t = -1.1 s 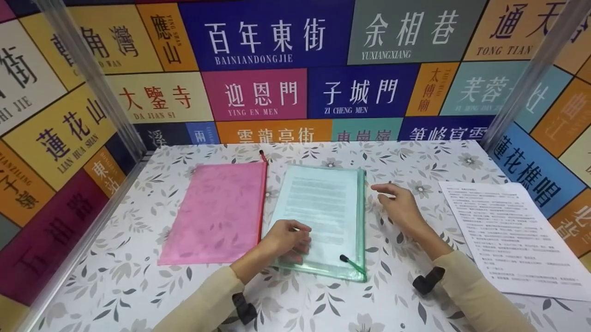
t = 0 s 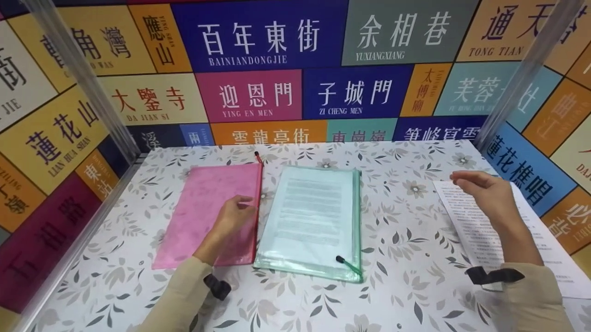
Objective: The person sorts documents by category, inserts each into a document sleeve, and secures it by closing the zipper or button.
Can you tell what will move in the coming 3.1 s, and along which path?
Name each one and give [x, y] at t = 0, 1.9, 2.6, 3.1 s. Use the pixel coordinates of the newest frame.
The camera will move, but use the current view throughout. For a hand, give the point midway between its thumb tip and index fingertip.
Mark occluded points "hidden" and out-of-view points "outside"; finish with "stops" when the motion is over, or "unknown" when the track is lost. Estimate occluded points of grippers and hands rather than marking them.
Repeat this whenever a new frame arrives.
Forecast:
stack of printed white papers: [519, 226] [519, 226] [505, 233] hidden

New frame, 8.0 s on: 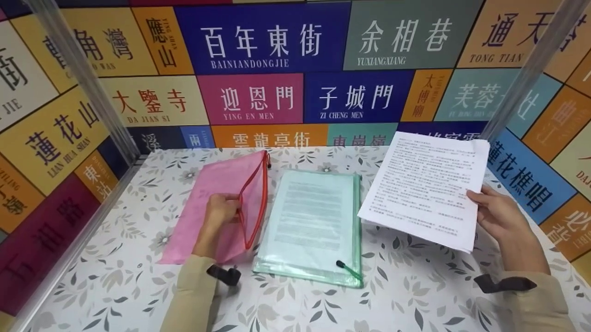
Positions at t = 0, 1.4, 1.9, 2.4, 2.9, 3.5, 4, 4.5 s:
stack of printed white papers: [428, 189] [355, 192] [337, 185] [311, 183] [295, 181] [288, 185] [296, 189] [297, 193]
right hand: [471, 179] [397, 178] [379, 170] [354, 169] [338, 171] stops

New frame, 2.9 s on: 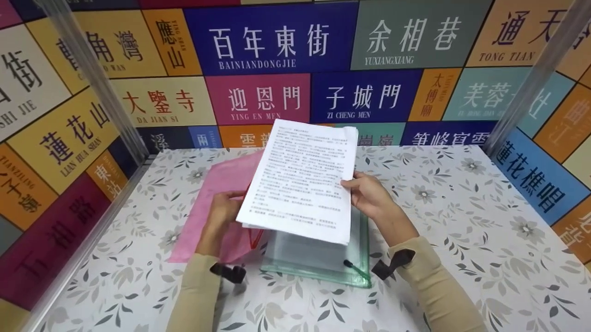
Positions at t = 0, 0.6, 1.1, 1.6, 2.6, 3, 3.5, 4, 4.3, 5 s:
stack of printed white papers: [302, 181] [295, 184] [303, 188] [304, 192] [301, 196] [303, 194] [302, 193] [296, 197] [291, 200] [288, 196]
right hand: [345, 171] [339, 176] [343, 178] [343, 175] [339, 178] [342, 174] [340, 170] [332, 175] stops

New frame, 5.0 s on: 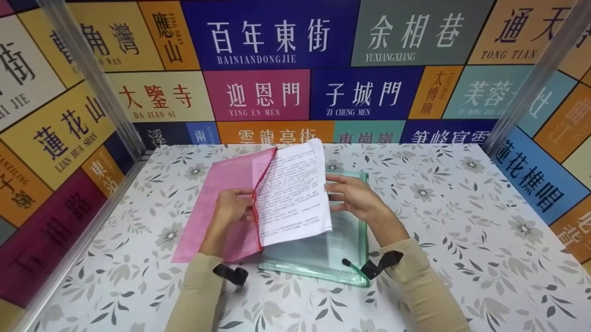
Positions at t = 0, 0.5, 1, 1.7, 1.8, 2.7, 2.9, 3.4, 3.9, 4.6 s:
stack of printed white papers: [286, 194] [279, 195] [277, 196] [279, 198] [277, 198] [266, 197] [263, 197] [250, 198] [240, 200] [237, 200]
right hand: [328, 177] [321, 183] [317, 185] [319, 186] [318, 186] [297, 188] [293, 189] [285, 190] [274, 193] [278, 182]

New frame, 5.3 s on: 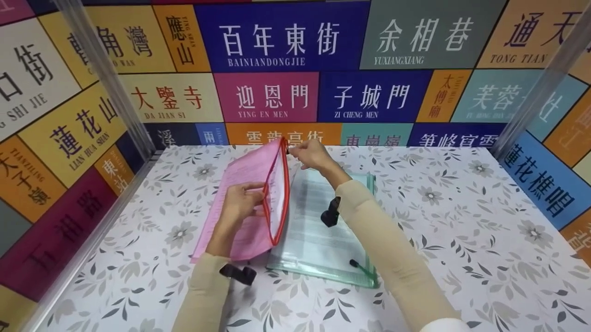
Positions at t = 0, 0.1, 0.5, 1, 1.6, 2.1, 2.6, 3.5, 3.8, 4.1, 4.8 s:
left hand: [270, 186] [271, 186] [269, 185] [268, 186] [271, 193] [276, 202] [293, 196] [298, 167] stops
right hand: [295, 147] [293, 142] [289, 134] [287, 131] [284, 140] [285, 142] [286, 146] [289, 149] stops

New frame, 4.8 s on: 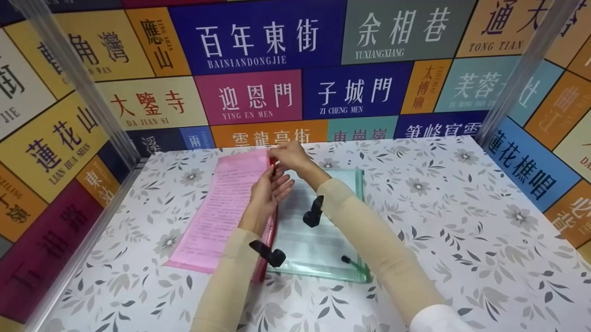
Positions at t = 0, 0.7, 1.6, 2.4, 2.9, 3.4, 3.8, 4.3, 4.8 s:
pink zippered document sleeve: [229, 210] [231, 209] [230, 206] [234, 204] [240, 208] [245, 205] stops
stack of printed white papers: [229, 210] [231, 209] [230, 206] [234, 204] [240, 208] [245, 205] stops
left hand: [285, 164] [285, 169] [279, 188] [264, 209] [277, 235] [276, 266] [272, 296] [271, 292] [261, 246]
right hand: [274, 152] [276, 150] [280, 146] [287, 142] [290, 144] [296, 142] stops

